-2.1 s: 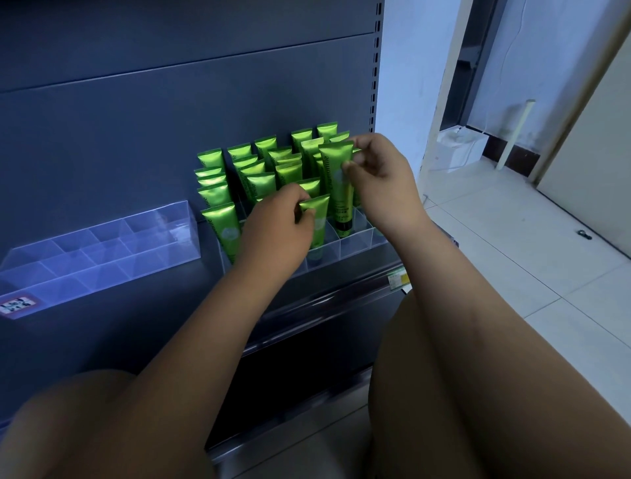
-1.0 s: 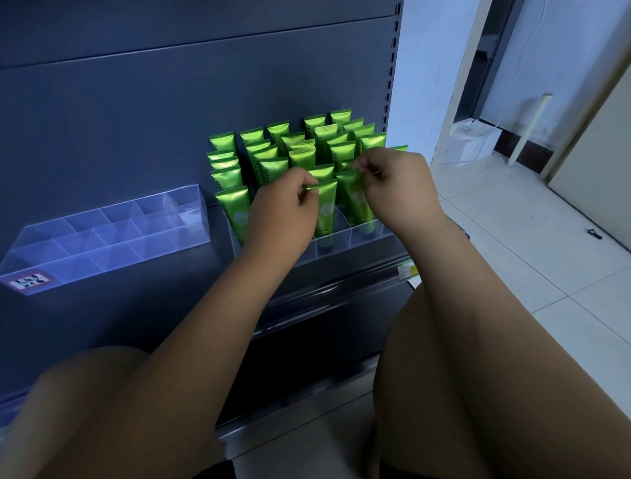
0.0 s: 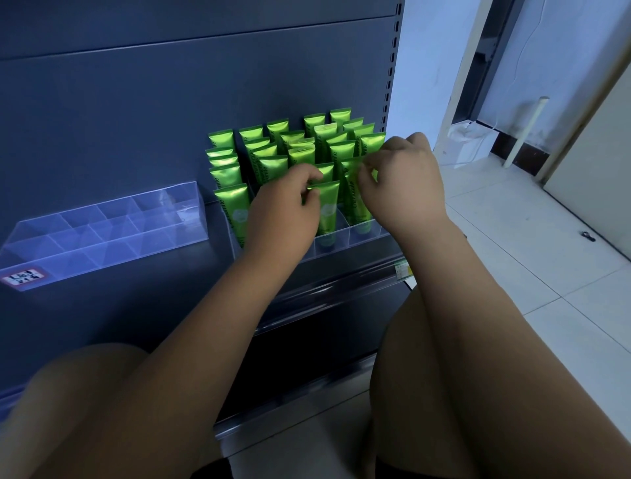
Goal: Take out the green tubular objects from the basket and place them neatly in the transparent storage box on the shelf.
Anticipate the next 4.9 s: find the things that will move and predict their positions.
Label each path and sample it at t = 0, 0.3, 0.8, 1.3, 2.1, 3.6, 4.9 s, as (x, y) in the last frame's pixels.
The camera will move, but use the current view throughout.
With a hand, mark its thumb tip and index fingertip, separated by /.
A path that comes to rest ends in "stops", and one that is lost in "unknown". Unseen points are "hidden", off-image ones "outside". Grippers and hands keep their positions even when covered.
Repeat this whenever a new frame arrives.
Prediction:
left hand: (315, 189)/(323, 178) (312, 188)/(323, 177) (310, 186)/(321, 179) (307, 185)/(317, 180) (313, 188)/(322, 175) (309, 189)/(306, 181) (310, 188)/(311, 181)
right hand: (371, 163)/(371, 177) (366, 165)/(369, 173) (383, 172)/(378, 181) (380, 168)/(364, 166) (381, 175)/(365, 161) (336, 189)/(335, 165) (331, 189)/(326, 179)

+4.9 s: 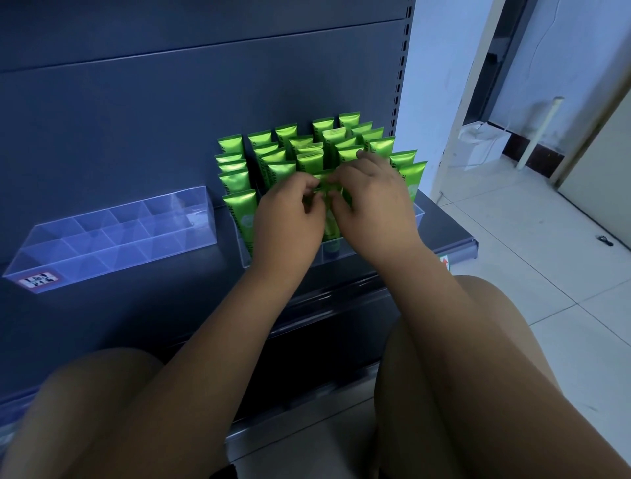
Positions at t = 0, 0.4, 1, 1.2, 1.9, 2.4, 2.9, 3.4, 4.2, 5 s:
left hand: (318, 194)/(320, 187) (311, 188)/(308, 184) (86, 297)/(34, 266) outside outside outside outside outside outside outside
right hand: (339, 195)/(334, 185) (332, 188)/(333, 162) (107, 273)/(136, 210) outside outside outside outside outside outside outside

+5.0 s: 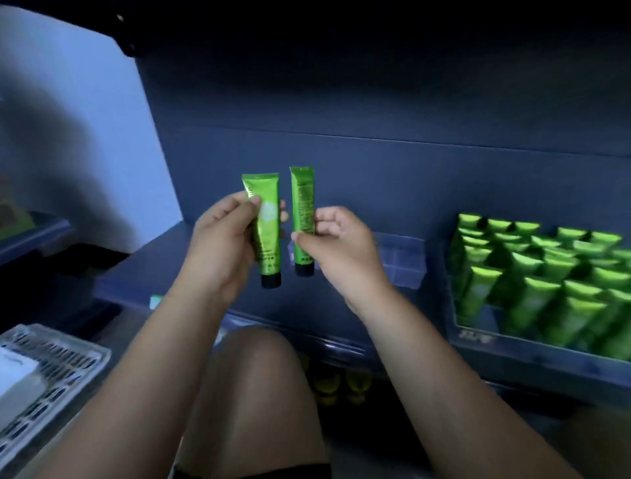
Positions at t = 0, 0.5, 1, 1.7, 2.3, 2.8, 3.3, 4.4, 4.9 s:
green tube with black cap: (265, 229) (482, 242) (502, 282) (491, 306) (490, 309) (493, 311) (493, 311) (496, 310) (503, 304)
green tube with black cap: (304, 220) (540, 242) (597, 281) (560, 304) (552, 306) (545, 314) (537, 322) (541, 321) (543, 323)
left hand: (258, 205)/(273, 203) (482, 216)/(494, 217) (497, 259)/(498, 257) (485, 294)/(493, 276) (479, 291)/(488, 281) (481, 291)/(492, 281) (481, 290)/(491, 282) (475, 287)/(479, 284) (389, 299)/(354, 266)
right hand: (295, 236)/(303, 223) (543, 236)/(520, 237) (591, 262)/(602, 254) (564, 285)/(575, 264) (569, 277)/(559, 267) (556, 282)/(546, 272) (554, 296)/(541, 288) (568, 295)/(554, 290) (424, 299)/(433, 268)

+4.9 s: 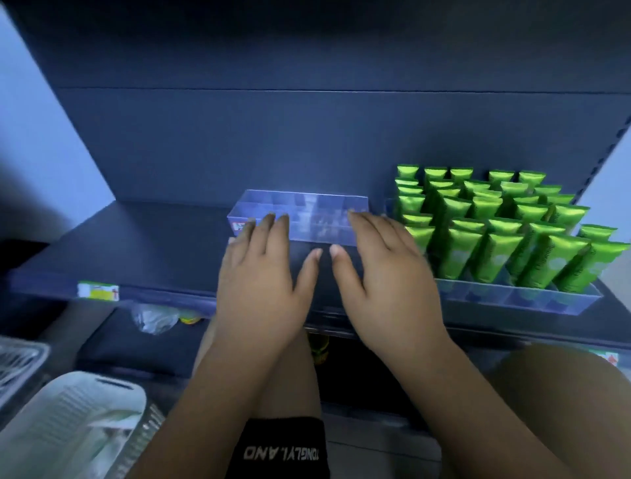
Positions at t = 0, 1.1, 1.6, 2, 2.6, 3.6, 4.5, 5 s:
green tube with black cap: hidden hidden outside outside outside (12, 364) (284, 205) (431, 166)
green tube with black cap: hidden (95, 450) (95, 450) (86, 452) (71, 456) (51, 327) (332, 204) (533, 167)
left hand: (311, 250)/(278, 222) outside outside unknown
right hand: (343, 246)/(356, 216) (70, 465)/(79, 453) (111, 444)/(114, 443) unknown

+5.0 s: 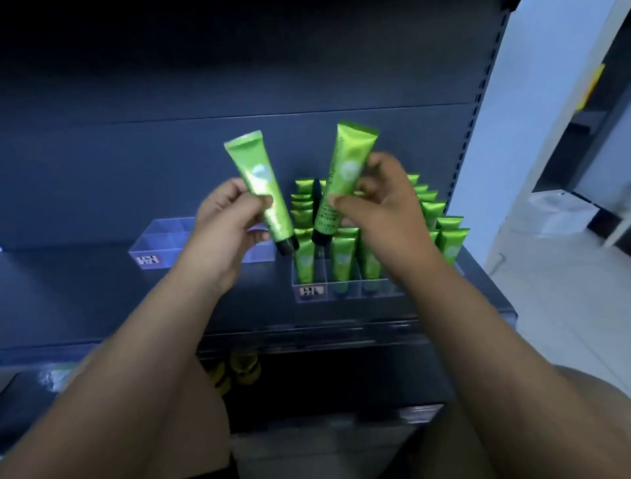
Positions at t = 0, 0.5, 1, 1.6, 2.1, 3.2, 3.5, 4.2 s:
green tube with black cap: (262, 192) (295, 170) (293, 181) (302, 199) (307, 213) (309, 220) stops
green tube with black cap: (342, 184) (353, 151) (360, 145) (354, 163) (352, 166) (340, 188) (335, 200) (336, 217)
left hand: (267, 204)/(268, 195) (296, 163)/(298, 163) (294, 174)/(289, 166) (304, 193)/(289, 197) (301, 197)/(301, 192) (303, 221)/(307, 216) (301, 218)/(304, 215) (300, 217)/(304, 216)
right hand: (334, 201)/(350, 173) (360, 151)/(360, 136) (367, 143)/(368, 136) (361, 141)/(364, 155) (358, 144)/(363, 156) (348, 162)/(351, 169) (338, 179)/(340, 178) (347, 208)/(342, 210)

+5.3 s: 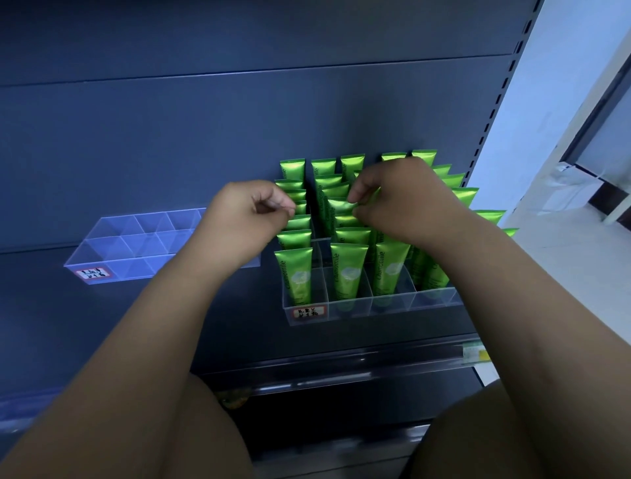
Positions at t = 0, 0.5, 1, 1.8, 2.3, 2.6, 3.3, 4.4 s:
green tube with black cap: (299, 223) (276, 242) (246, 268) hidden hidden hidden hidden hidden
green tube with black cap: (344, 212) (329, 227) (304, 251) hidden hidden hidden hidden hidden
left hand: (284, 212)/(295, 212) (275, 197)/(257, 178) outside outside outside outside outside outside
right hand: (361, 207)/(351, 206) (293, 192)/(308, 163) outside outside outside outside outside outside

